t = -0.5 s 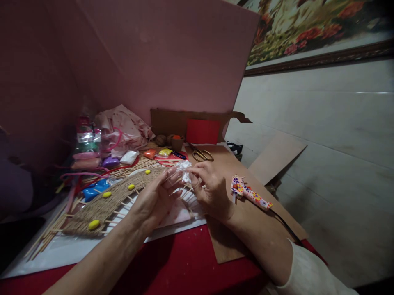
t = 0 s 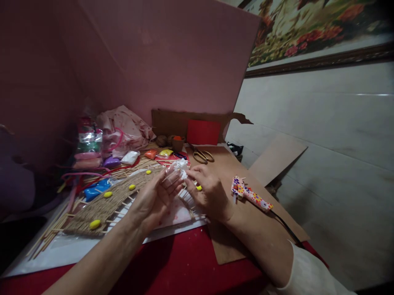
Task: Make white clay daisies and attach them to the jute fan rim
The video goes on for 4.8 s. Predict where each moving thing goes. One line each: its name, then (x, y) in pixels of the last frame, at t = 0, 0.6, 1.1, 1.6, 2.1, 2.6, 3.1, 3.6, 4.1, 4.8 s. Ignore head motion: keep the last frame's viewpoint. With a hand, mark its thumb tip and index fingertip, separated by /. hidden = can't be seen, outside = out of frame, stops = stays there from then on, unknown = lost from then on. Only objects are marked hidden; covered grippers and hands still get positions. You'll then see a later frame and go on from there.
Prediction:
clear plastic packet of white clay: (179, 170) (181, 172) (188, 175) (184, 173) (186, 174) (186, 174) (184, 174) (186, 174) stops
left hand: (168, 172)/(174, 166) (172, 175)/(178, 174) (183, 176)/(192, 175) (183, 175)/(191, 175) (177, 174)/(187, 173) (178, 174)/(187, 174) (176, 173)/(186, 172) (178, 172)/(189, 171) (181, 176)/(191, 174) (180, 176)/(188, 172)
right hand: (188, 181)/(184, 173) (196, 169)/(196, 162) (193, 170)/(191, 170) (190, 178)/(186, 170) (194, 170)/(189, 170) (192, 176)/(190, 173) (191, 173)/(190, 172) (189, 174)/(190, 173) (189, 174)/(193, 174) (190, 172)/(193, 175)

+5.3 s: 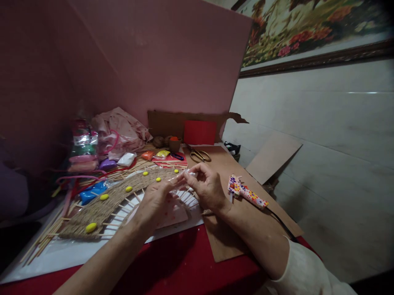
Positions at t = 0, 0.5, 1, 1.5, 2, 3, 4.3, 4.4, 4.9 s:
left hand: (178, 178)/(186, 175) (178, 178)/(187, 175) (176, 176)/(186, 173) (170, 172)/(180, 169) (179, 180)/(179, 171) (172, 178)/(179, 174) (175, 176)/(181, 174) stops
right hand: (186, 174)/(189, 175) (189, 172)/(190, 176) (190, 171)/(190, 174) (191, 166)/(189, 165) (193, 167)/(190, 163) (188, 172)/(187, 170) (187, 171)/(188, 174) (191, 165)/(188, 173) (186, 170)/(188, 170)

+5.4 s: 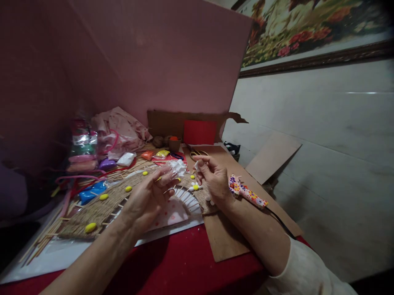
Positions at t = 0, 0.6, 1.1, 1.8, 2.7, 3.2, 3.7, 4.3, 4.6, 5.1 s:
clear plastic packet of white clay: (177, 168) (177, 170) (181, 169) (183, 168) (177, 176) (182, 168) (184, 172) (180, 177) (179, 181) (179, 177)
left hand: (163, 173)/(169, 167) (165, 168)/(181, 167) (166, 171)/(178, 166) (171, 176)/(184, 169) (174, 175)/(182, 177) (175, 173)/(176, 169) (177, 175)/(184, 176) (174, 175)/(178, 176) (175, 177)/(176, 179) (170, 175)/(174, 173)
right hand: (198, 160)/(195, 158) (187, 177)/(187, 167) (188, 172)/(185, 168) (194, 168)/(189, 165) (183, 177)/(180, 174) (197, 162)/(194, 160) (192, 169)/(189, 161) (187, 182)/(181, 175) (191, 186)/(182, 177) (191, 184)/(183, 176)

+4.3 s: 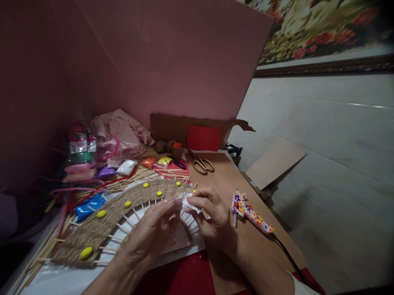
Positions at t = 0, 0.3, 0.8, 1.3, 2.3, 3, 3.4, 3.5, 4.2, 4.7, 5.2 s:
clear plastic packet of white clay: (186, 202) (185, 209) (185, 204) (184, 198) (188, 195) (189, 193) (187, 195) (187, 195) (190, 194) (187, 193) (190, 195)
small lump of white clay: hidden hidden hidden hidden hidden (209, 192) (197, 197) (198, 198) (203, 190) (193, 192) (199, 193)
left hand: (180, 199)/(183, 201) (181, 203)/(182, 207) (175, 200)/(179, 198) (173, 195)/(180, 193) (182, 202)/(189, 204) (178, 197)/(188, 193) (183, 201)/(190, 195) (183, 201)/(190, 195) (173, 195)/(182, 192) (175, 196)/(184, 194) (179, 198)/(189, 199)
right hand: (193, 208)/(187, 203) (197, 215)/(189, 208) (197, 211)/(190, 206) (195, 205)/(189, 197) (198, 203)/(195, 198) (208, 193)/(205, 190) (191, 200)/(191, 188) (192, 200)/(190, 190) (196, 194)/(198, 185) (191, 198)/(191, 189) (192, 193)/(193, 190)

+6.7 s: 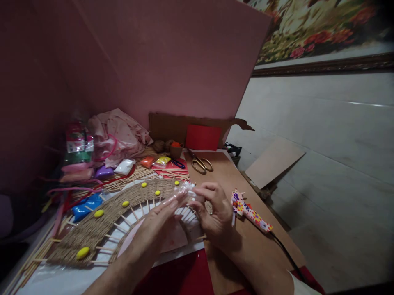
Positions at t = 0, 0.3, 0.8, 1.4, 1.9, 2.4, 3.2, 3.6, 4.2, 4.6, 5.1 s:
clear plastic packet of white clay: (187, 193) (188, 191) (189, 190) (190, 191) (193, 195) (188, 195) (194, 195) (195, 194) (190, 195) (186, 195) (192, 193)
small lump of white clay: (201, 186) (211, 182) (196, 192) (194, 196) (202, 196) (206, 192) (212, 186) (201, 190) (205, 188) (194, 196) (210, 189)
left hand: (178, 201)/(184, 192) (179, 202)/(188, 193) (182, 206)/(187, 196) (174, 202)/(188, 191) (175, 203)/(191, 195) (176, 201)/(192, 196) (176, 202)/(191, 197) (177, 205)/(189, 196) (175, 199)/(191, 197) stops
right hand: (193, 200)/(190, 192) (208, 189)/(206, 181) (203, 194)/(197, 188) (202, 197)/(197, 185) (205, 200)/(201, 189) (201, 196)/(199, 192) (216, 182)/(213, 180) (206, 189)/(199, 185) (208, 183)/(204, 183) (197, 196)/(194, 190) (205, 189)/(204, 187)

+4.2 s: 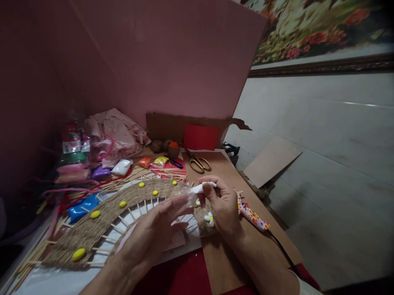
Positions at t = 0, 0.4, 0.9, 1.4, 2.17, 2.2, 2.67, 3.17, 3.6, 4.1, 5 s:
small lump of white clay: (203, 188) (192, 195) (208, 188) (211, 201) (195, 204) (198, 202) (196, 198) (199, 196) (196, 192) (202, 198) (201, 197)
left hand: (172, 198)/(189, 196) (173, 199)/(187, 194) (173, 199)/(189, 193) (172, 198)/(189, 191) (168, 194)/(186, 189) (168, 194)/(187, 189) (169, 196)/(186, 190) (170, 197)/(188, 191) (171, 197)/(188, 190) (168, 199)/(189, 193) (168, 195)/(185, 189)
right hand: (205, 182)/(201, 182) (195, 196)/(191, 190) (203, 188)/(201, 186) (200, 199)/(194, 193) (197, 200)/(189, 197) (197, 198)/(191, 196) (193, 197)/(189, 194) (188, 197)/(189, 195) (197, 191)/(192, 187) (195, 192)/(192, 192) (191, 194)/(192, 192)

